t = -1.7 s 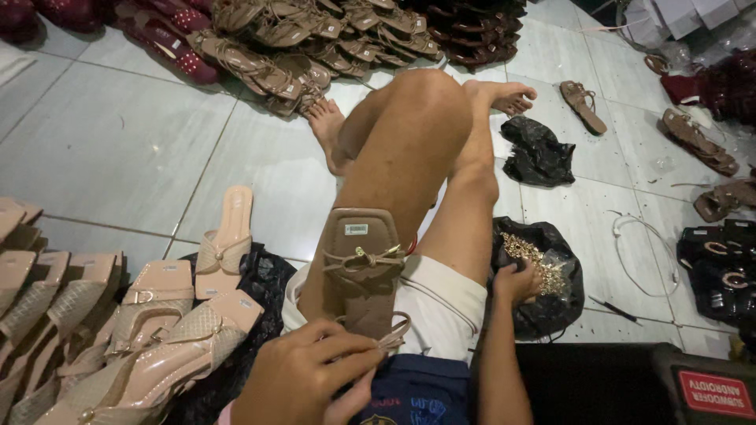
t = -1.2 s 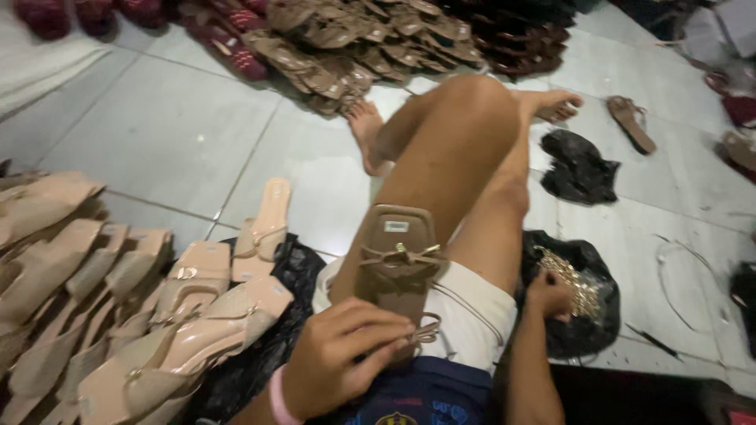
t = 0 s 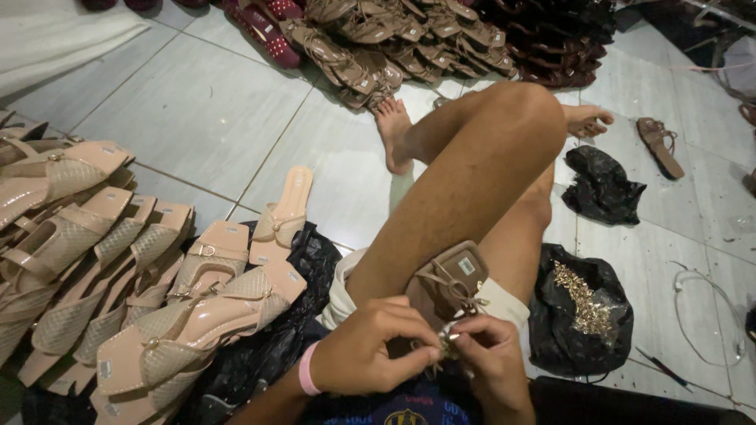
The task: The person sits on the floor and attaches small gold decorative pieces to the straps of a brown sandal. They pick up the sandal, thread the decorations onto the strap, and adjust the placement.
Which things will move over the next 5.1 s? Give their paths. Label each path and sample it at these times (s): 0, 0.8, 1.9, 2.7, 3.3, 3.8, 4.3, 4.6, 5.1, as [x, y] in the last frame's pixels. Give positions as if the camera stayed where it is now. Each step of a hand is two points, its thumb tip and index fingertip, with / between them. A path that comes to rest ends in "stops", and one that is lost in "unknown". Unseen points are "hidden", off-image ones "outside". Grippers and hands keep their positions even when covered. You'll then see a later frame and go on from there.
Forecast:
brown sandal with bow straps: [431, 311] [416, 344] [416, 348] [414, 349] [411, 348] [413, 348] [414, 349] stops
small gold decorative piece: [446, 338] [433, 391] [435, 399] [437, 408] [430, 410] [428, 408] hidden hidden hidden
left hand: [433, 360]/[434, 352] [422, 400]/[415, 398] [426, 411]/[419, 403] [427, 420]/[422, 412] [421, 414]/[420, 413] [415, 413]/[417, 414] [421, 406]/[420, 401] [423, 416]/[421, 406] [430, 406]/[428, 409]
right hand: [460, 337]/[455, 335] [441, 381]/[433, 387] [441, 389]/[436, 397] [441, 404]/[437, 405] [438, 414]/[437, 404] [435, 415]/[436, 401] [444, 414]/[439, 394] [445, 410]/[440, 391] [452, 404]/[448, 391]

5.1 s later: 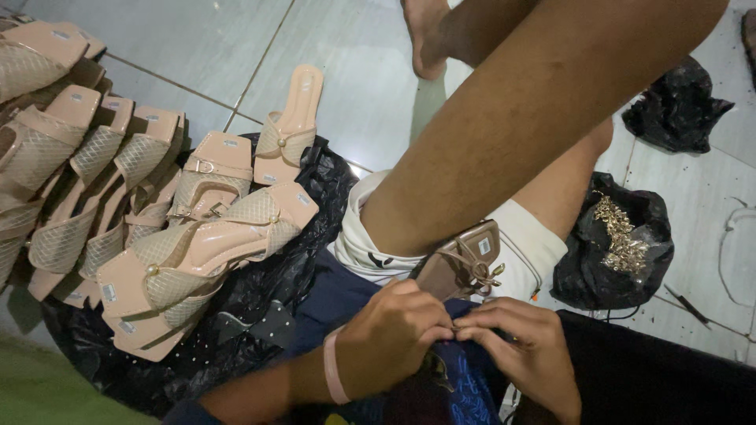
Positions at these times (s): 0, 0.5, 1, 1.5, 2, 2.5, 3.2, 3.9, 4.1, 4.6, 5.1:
left hand: [444, 336]/[442, 338] [439, 326]/[437, 318] [444, 335]/[441, 326] [446, 341]/[444, 334] [444, 339]/[441, 337] [446, 339]/[440, 334] [440, 330]/[437, 326] [442, 344]/[443, 328] [444, 344]/[446, 331] [448, 336]/[439, 310] [449, 335]/[444, 329]

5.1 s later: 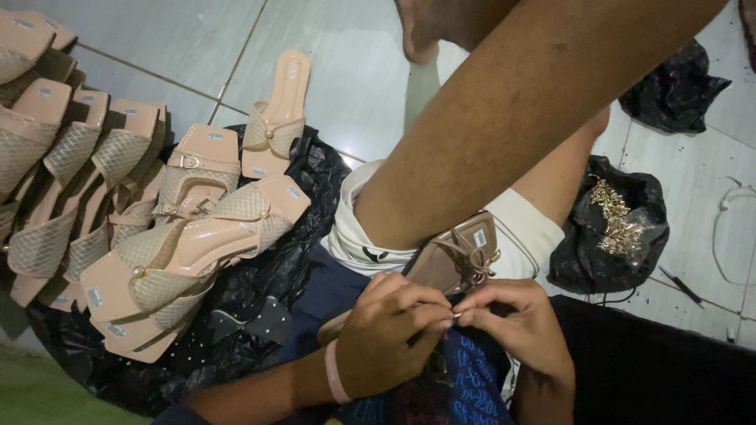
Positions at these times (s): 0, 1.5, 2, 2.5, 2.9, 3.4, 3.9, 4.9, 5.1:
brown sandal with bow straps: [425, 276] [429, 276] [429, 276] [430, 275] [428, 277] [428, 275] [428, 276] [411, 255] [421, 257]
small gold decorative piece: [457, 315] [465, 322] [468, 306] [466, 309] [454, 307] [465, 308] [458, 310] [417, 266] [430, 266]
left hand: [448, 326]/[443, 321] [433, 327]/[453, 322] [453, 323]/[457, 308] [453, 322]/[451, 297] [448, 315]/[442, 296] [454, 321]/[447, 290] [454, 329]/[448, 309] [433, 288]/[420, 261] [425, 288]/[431, 259]
right hand: [462, 317]/[460, 310] [472, 325]/[468, 318] [472, 308]/[472, 299] [473, 310]/[471, 301] [468, 308]/[465, 298] [474, 312]/[468, 299] [469, 312]/[466, 304] [438, 279]/[453, 245] [449, 281]/[467, 247]

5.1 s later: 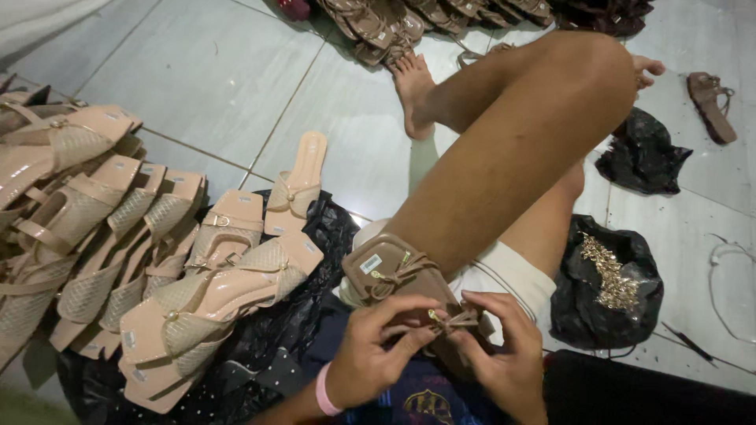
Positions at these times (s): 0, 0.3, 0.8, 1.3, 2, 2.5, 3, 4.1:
brown sandal with bow straps: [425, 307] [432, 302] [434, 307] [437, 309] [438, 313] stops
small gold decorative piece: [433, 315] [437, 326] hidden hidden hidden [433, 337] [433, 336] hidden
left hand: [429, 337]/[434, 308] [429, 322]/[431, 312] [432, 329]/[434, 321] [427, 324]/[426, 317] [432, 335]/[435, 299] [457, 354]/[461, 328] [461, 358]/[462, 337] [460, 344]/[457, 336]
right hand: [453, 332]/[468, 297] [457, 339]/[469, 308] [450, 343]/[453, 322] [452, 331]/[451, 315] [455, 348]/[467, 295] [475, 342]/[480, 316] [480, 336]/[473, 322] [478, 340]/[472, 326]

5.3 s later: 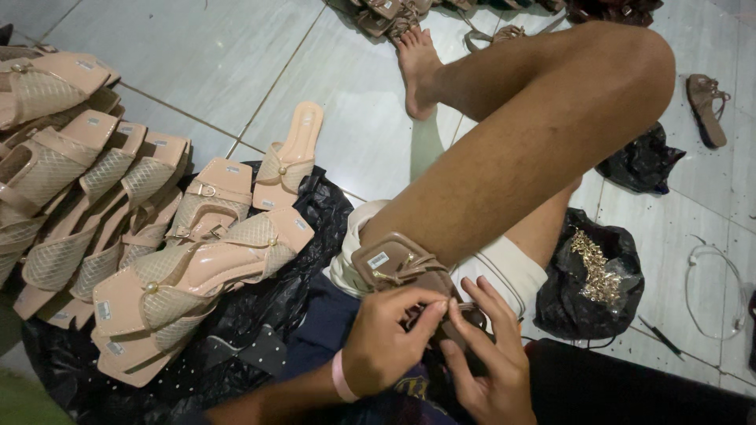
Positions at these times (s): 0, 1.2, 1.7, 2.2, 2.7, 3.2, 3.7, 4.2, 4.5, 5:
brown sandal with bow straps: [428, 301] [414, 308] [424, 308] [452, 300] [448, 286] [442, 287] [443, 287] [433, 288] [437, 287] [440, 288]
left hand: [441, 306]/[444, 300] [414, 337]/[425, 314] [430, 325]/[432, 309] [456, 325]/[486, 318] [432, 325]/[473, 317] [445, 307]/[450, 284] [450, 312]/[444, 252] [447, 318]/[454, 276] [451, 317]/[455, 280] [463, 320]/[459, 297]
right hand: [447, 342]/[450, 307] [577, 246]/[583, 247] [584, 260]/[606, 268] [589, 265]/[612, 264] [570, 249]/[589, 243] [566, 230]/[575, 227] [594, 254]/[597, 245] [467, 306]/[465, 289] [472, 318]/[470, 302] [470, 302]/[471, 294]

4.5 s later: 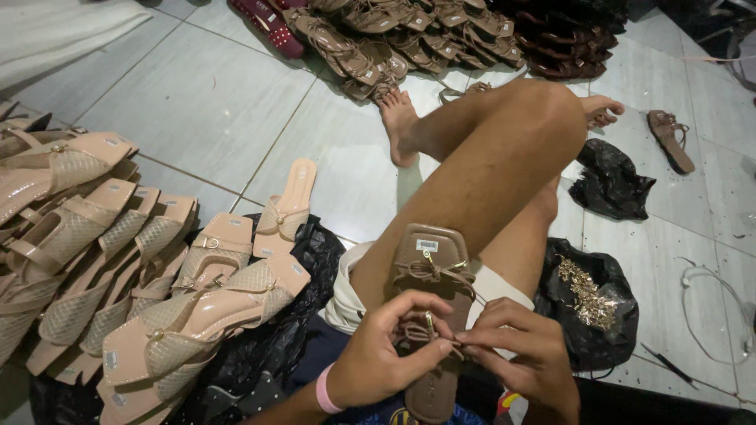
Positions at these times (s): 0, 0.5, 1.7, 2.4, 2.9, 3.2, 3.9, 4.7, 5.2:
small gold decorative piece: [428, 319] [432, 320] [440, 337] [442, 347] [445, 352] [449, 349] [450, 354] [452, 361] [450, 368]
small gold decorative piece: [458, 344] [460, 335] [468, 345] [469, 353] [470, 356] [473, 353] [478, 363] [478, 365] [475, 371]
left hand: [446, 350]/[447, 313] [457, 352]/[451, 329] [458, 357]/[462, 349] [458, 363]/[462, 360] [460, 368]/[463, 360] [464, 361]/[463, 356] [463, 373]/[468, 364] [462, 379]/[464, 369] [463, 381]/[465, 375]
right hand: [469, 352]/[465, 335] [466, 335]/[466, 327] [472, 342]/[466, 339] [472, 351]/[467, 346] [471, 353]/[467, 348] [478, 355]/[470, 346] [479, 361]/[477, 356] [481, 368]/[476, 361] [479, 373]/[476, 366]

